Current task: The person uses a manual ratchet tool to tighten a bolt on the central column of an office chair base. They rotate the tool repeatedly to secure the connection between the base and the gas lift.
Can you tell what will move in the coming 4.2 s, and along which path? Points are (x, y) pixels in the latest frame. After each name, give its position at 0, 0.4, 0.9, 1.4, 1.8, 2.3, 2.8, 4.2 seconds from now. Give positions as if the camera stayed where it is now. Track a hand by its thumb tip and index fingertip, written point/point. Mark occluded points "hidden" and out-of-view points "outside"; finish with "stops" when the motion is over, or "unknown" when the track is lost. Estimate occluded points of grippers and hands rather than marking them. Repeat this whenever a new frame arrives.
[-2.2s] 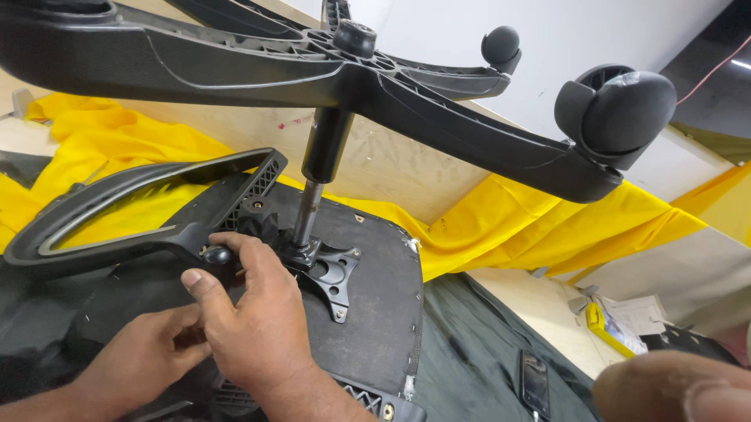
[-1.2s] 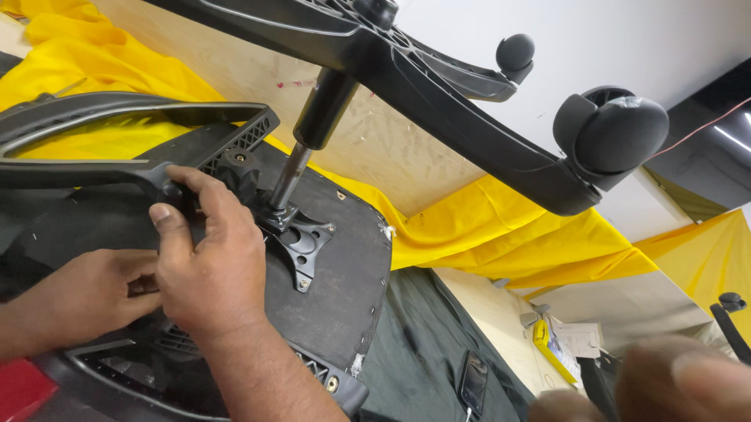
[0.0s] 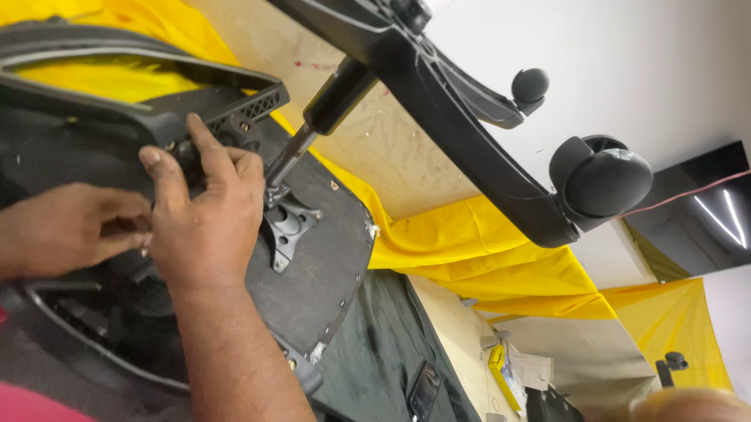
black ball-handled ratchet tool: (182, 164) (185, 152) (177, 157) (184, 170) (191, 187) (193, 182) (194, 178) (177, 173)
left hand: (152, 247)/(150, 235) (148, 231)/(149, 220) (153, 223)/(154, 204) (153, 248)/(140, 238) (156, 250)/(161, 227) (151, 245)/(157, 230) (154, 247)/(150, 234) (151, 244)/(160, 226)
right hand: (145, 154)/(191, 121) (153, 139)/(208, 105) (147, 143)/(183, 125) (144, 160)/(177, 130) (150, 174)/(182, 140) (151, 174)/(184, 139) (145, 176)/(212, 148) (153, 184)/(190, 151)

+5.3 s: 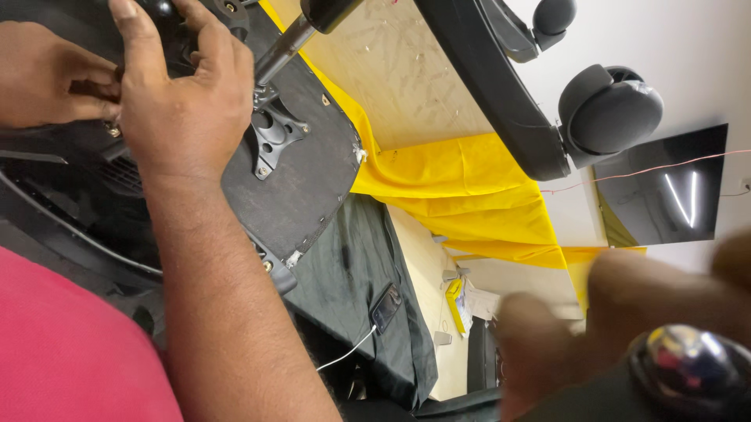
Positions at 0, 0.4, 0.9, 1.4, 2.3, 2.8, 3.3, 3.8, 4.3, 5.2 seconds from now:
black ball-handled ratchet tool: (168, 29) (193, 46) (193, 43) (198, 39) (201, 27) (185, 40) (172, 40) (161, 54) (169, 60) (177, 61)
left hand: (120, 114)/(117, 94) (125, 114)/(137, 94) (125, 120)/(131, 103) (137, 114)/(135, 98) (147, 106)/(140, 87) (143, 112)/(124, 88) (129, 104)/(143, 99) (124, 106)/(118, 94) (123, 105)/(114, 95) (113, 91)/(124, 97)
right hand: (125, 8)/(179, 12) (159, 11)/outside (173, 8)/outside (183, 14)/outside outside (181, 1)/(221, 4) outside (139, 2)/(201, 20) (154, 8)/(210, 30) (164, 7)/(216, 27)

